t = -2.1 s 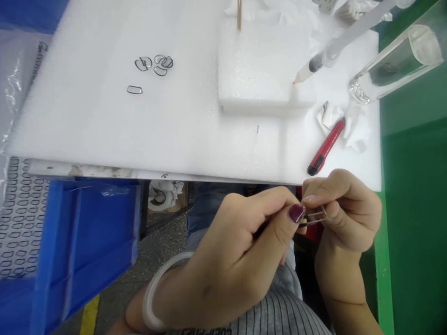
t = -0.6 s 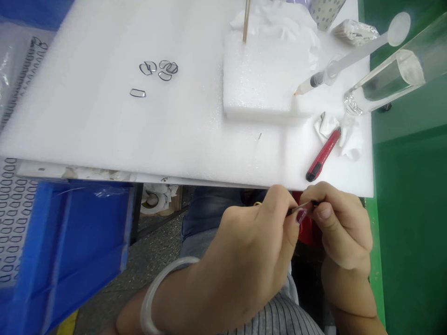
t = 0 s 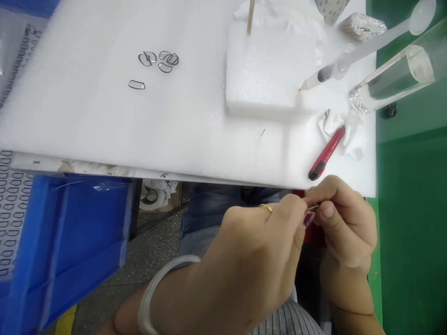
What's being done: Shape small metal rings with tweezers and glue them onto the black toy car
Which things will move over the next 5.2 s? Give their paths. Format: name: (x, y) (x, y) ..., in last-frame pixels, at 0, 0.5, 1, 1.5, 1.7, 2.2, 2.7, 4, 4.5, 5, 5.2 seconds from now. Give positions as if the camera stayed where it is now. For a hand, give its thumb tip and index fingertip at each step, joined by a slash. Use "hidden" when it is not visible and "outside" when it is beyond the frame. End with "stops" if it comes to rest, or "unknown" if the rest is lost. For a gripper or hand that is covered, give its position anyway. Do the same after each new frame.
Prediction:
plain black tweezers: (318, 206) (317, 208) (321, 208) (325, 208) (321, 210) (317, 213) (315, 213) (335, 190) (316, 196) (314, 200) (313, 201)
left hand: (296, 214)/(296, 250) (294, 218)/(295, 244) (289, 219)/(293, 248) (288, 218)/(292, 241) (290, 220)/(294, 243) (288, 219)/(294, 244) (285, 216)/(293, 235) (279, 206)/(281, 227) (286, 206)/(299, 196) (284, 206)/(299, 210) (282, 203)/(301, 209)
right hand: (317, 202)/(303, 211) (321, 203)/(306, 211) (313, 203)/(309, 221) (326, 211)/(305, 205) (322, 212)/(301, 208) (318, 211)/(301, 210) (318, 209)/(303, 214) (343, 186)/(325, 186) (323, 194)/(302, 191) (320, 198)/(298, 194) (318, 199)/(298, 196)

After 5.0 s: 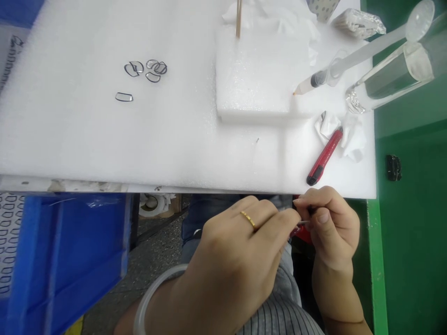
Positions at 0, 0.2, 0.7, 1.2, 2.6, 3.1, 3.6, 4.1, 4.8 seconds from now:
black tweezers with yellow band: hidden hidden (251, 232) hidden (259, 250) (261, 244) hidden hidden hidden
plain black tweezers: (312, 211) (311, 212) (318, 219) hidden hidden hidden hidden hidden hidden
left hand: (280, 220)/(297, 223) (278, 218)/(298, 222) (278, 215)/(300, 212) (301, 195)/(326, 200) (285, 210)/(314, 199) (288, 212)/(312, 200) (286, 212)/(317, 203) (286, 212)/(314, 208) (291, 212)/(310, 207)
right hand: (317, 209)/(296, 205) (316, 211)/(296, 207) (321, 230)/(302, 212) (310, 207)/(302, 204) (306, 211)/(307, 201) (308, 212)/(309, 202) (306, 211)/(307, 204) (306, 211)/(305, 206) (303, 214)/(304, 211)

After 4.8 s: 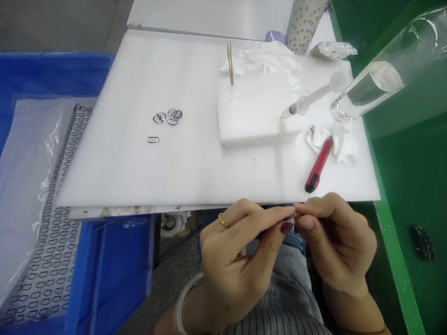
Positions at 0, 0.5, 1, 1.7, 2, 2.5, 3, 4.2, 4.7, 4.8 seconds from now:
black tweezers with yellow band: hidden (253, 240) (255, 233) (262, 252) (263, 253) (267, 258) outside (264, 211) (216, 184) (208, 179)
plain black tweezers: hidden hidden (331, 201) hidden hidden hidden (354, 174) (319, 199) outside outside
black toy car: (423, 243) (423, 243) (423, 243) (423, 243) (423, 243) (423, 243) (423, 243) hidden outside outside
left hand: (284, 217)/(297, 211) (282, 221)/(294, 213) (281, 214)/(295, 209) (294, 213)/(303, 229) (298, 217)/(302, 236) (299, 219)/(303, 242) (328, 284)/(317, 282) (291, 201)/(299, 200) unknown
right hand: (294, 218)/(293, 215) (294, 216)/(298, 222) (326, 205)/(324, 196) (301, 214)/(299, 202) (297, 214)/(296, 205) (295, 217)/(294, 225) (354, 179)/(346, 179) (309, 216)/(300, 210) outside outside

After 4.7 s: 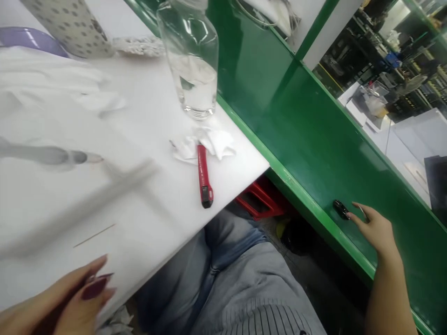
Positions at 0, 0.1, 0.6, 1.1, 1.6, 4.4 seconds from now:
plain black tweezers: (363, 212) (356, 217) (293, 183) (176, 121) (158, 117) (158, 117)
black toy car: (341, 209) (342, 210) (201, 191) (126, 257) (157, 249) (179, 246)
clear glue syringe: (31, 154) (31, 154) (31, 154) (31, 154) (40, 140) hidden
right hand: (345, 208)/(348, 206) (346, 215)/(349, 212) (214, 189)/(183, 182) (163, 128)/(145, 126) outside/(74, 190) unknown

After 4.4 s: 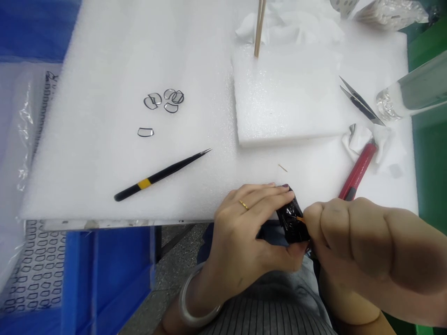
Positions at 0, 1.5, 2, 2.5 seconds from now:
black toy car: (293, 219) (304, 215) (305, 216) (299, 219)
left hand: (301, 232)/(297, 198) (316, 221)/(301, 198) (317, 223)/(299, 198) (318, 235)/(299, 204)

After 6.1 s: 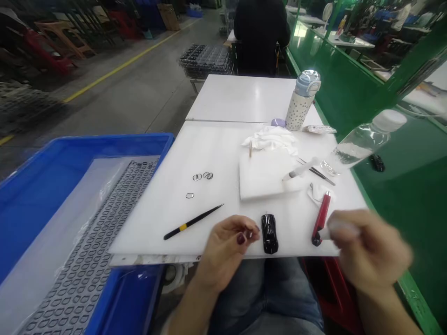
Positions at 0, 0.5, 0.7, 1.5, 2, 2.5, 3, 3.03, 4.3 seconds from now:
small black-rimmed oval ring: (248, 234) (249, 234) (251, 235) (255, 249) (255, 249) (268, 241) (268, 238) (267, 238) hidden
small white wiping cloth: (338, 230) (270, 230) (261, 237) (286, 248) (263, 253) (287, 239) (280, 239) (280, 239) (284, 242)
left hand: (247, 237)/(247, 231) (252, 234)/(257, 236) (253, 235)/(258, 234) (258, 251)/(261, 244) (261, 249)/(257, 244) (263, 243)/(271, 239) (264, 240)/(268, 234) (263, 240)/(267, 233) (262, 237)/(266, 230)
right hand: (346, 211)/(336, 212) (277, 235)/(268, 233) (268, 241)/(259, 236) (287, 248)/(283, 248) (267, 257)/(262, 265) (285, 238)/(284, 238) (278, 240)/(279, 241) (278, 239)/(279, 241) (273, 235)/(278, 242)

